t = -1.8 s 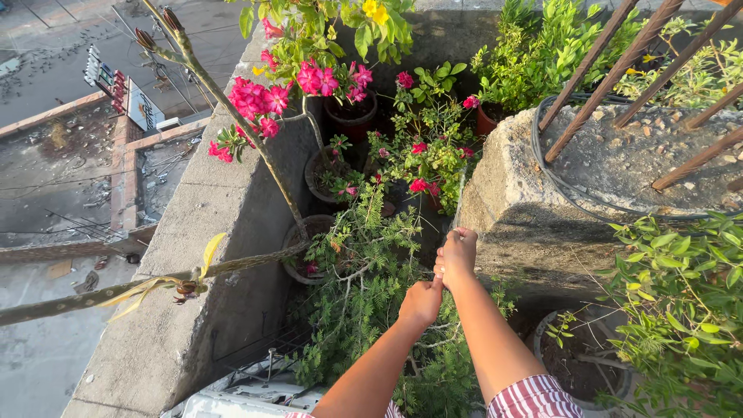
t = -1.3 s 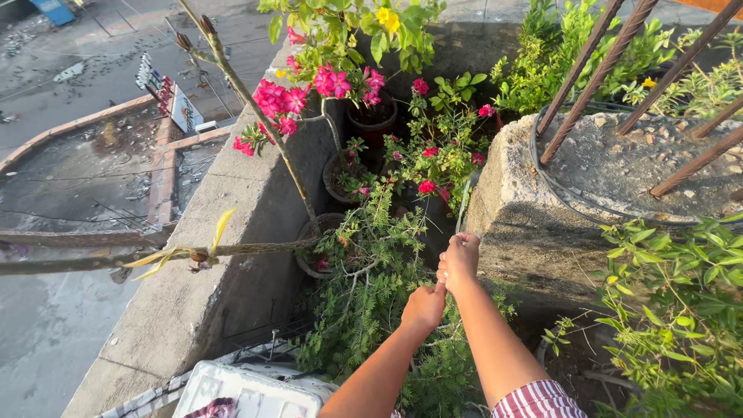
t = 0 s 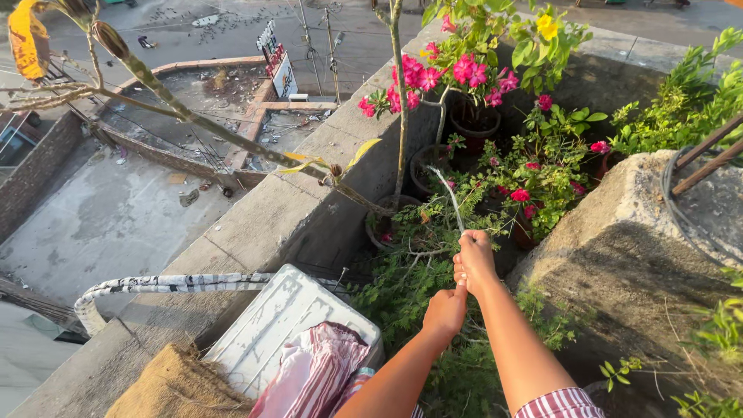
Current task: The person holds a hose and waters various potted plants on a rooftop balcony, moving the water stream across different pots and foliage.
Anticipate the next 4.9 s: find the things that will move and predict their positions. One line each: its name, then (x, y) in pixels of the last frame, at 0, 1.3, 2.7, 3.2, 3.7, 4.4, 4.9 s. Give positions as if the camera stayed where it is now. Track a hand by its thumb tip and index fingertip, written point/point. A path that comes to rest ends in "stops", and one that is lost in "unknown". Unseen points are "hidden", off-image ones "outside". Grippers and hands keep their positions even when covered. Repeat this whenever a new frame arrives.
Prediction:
cream garden hose: (461, 282) (446, 290) (460, 291) (453, 296) (455, 284) (457, 296) (458, 296)
left hand: (463, 279)/(462, 314) (447, 297)/(446, 331) (490, 329)/(475, 313) unknown

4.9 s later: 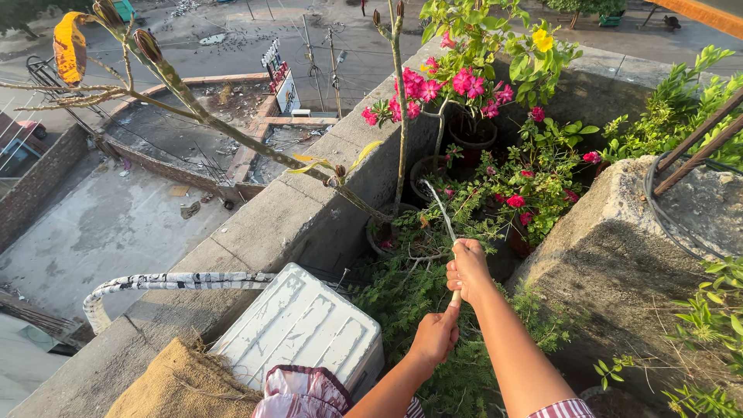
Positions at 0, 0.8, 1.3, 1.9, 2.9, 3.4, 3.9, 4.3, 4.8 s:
cream garden hose: (455, 298) (456, 301) (456, 302) (457, 302) (453, 300) (451, 302) (457, 307) (465, 309) (468, 331)
left hand: (455, 301)/(450, 337) (457, 302)/(453, 340) (459, 302)/(453, 341) (458, 303)/(453, 341) (453, 303)/(449, 339) (450, 306)/(448, 343) (457, 311)/(455, 349) (466, 313)/(466, 352) (468, 336)/(467, 380)
right hand: (455, 246)/(457, 243) (455, 247)/(457, 247) (454, 250)/(456, 246) (455, 249)/(456, 247) (453, 247)/(454, 246) (451, 248)/(452, 247) (454, 252)/(453, 251) (461, 253)/(461, 252) (461, 275)/(461, 272)

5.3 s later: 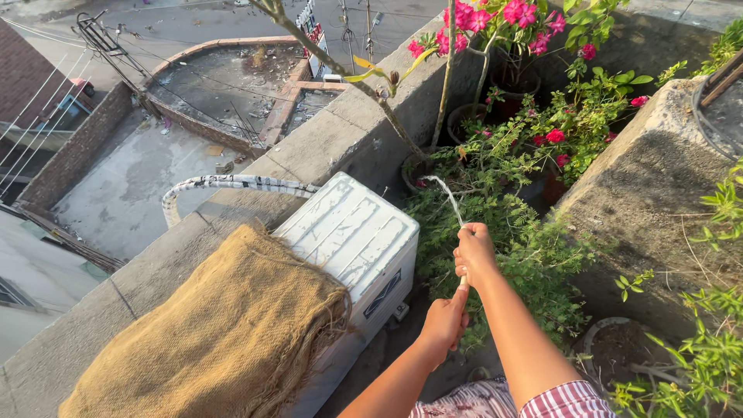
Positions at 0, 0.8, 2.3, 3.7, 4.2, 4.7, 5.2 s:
cream garden hose: (463, 282) (469, 285) (471, 258) (474, 268) stops
left hand: (463, 286)/(461, 322) (469, 290)/(470, 328) (473, 263)/(472, 300) (476, 271)/(473, 308) stops
right hand: (462, 232)/(464, 230) (465, 234)/(466, 232) (465, 212)/(467, 208) (468, 220)/(469, 216) stops

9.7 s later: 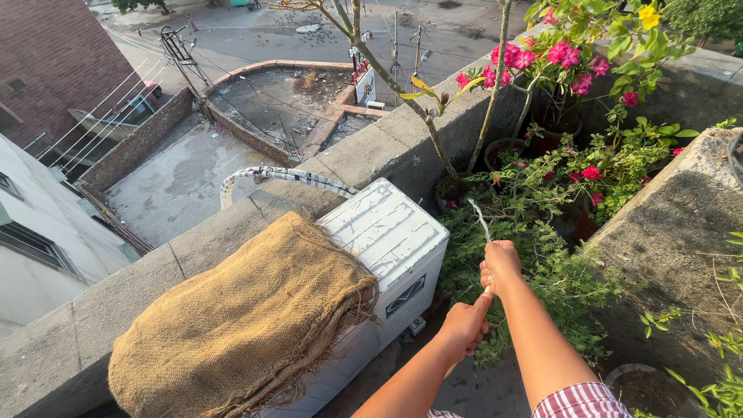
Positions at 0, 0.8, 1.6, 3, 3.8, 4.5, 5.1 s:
cream garden hose: (488, 290) (486, 291) (488, 292) (489, 292) (491, 298) (505, 313) (540, 329)
left hand: (488, 293)/(481, 328) (487, 293)/(480, 328) (489, 294)/(482, 329) (488, 293)/(481, 328) (490, 301)/(483, 335) (505, 317)/(498, 353) (543, 334)/(543, 372)
right hand: (491, 249)/(490, 245) (489, 249)/(489, 245) (491, 249)/(491, 246) (492, 249)/(491, 246) (493, 253)/(494, 251) (507, 264)/(506, 261) (530, 278)/(528, 272)

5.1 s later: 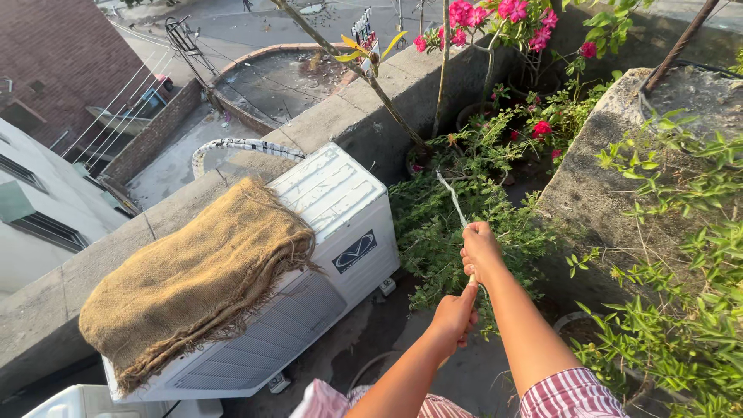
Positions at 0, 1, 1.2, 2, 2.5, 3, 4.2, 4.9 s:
cream garden hose: (472, 281) (482, 281) (479, 281) (477, 282) (477, 282) (472, 284) (433, 271) (427, 271)
left hand: (472, 285)/(470, 319) (483, 285)/(482, 321) (480, 285)/(478, 321) (477, 285)/(476, 321) (476, 286)/(474, 321) (471, 288)/(469, 325) (431, 273)/(423, 305) (424, 272)/(417, 305)
right hand: (467, 234)/(467, 229) (477, 232)/(477, 228) (474, 229)/(474, 226) (471, 232)/(471, 227) (470, 232)/(471, 230) (466, 236)/(467, 231) (439, 226)/(442, 223) (431, 224)/(434, 223)

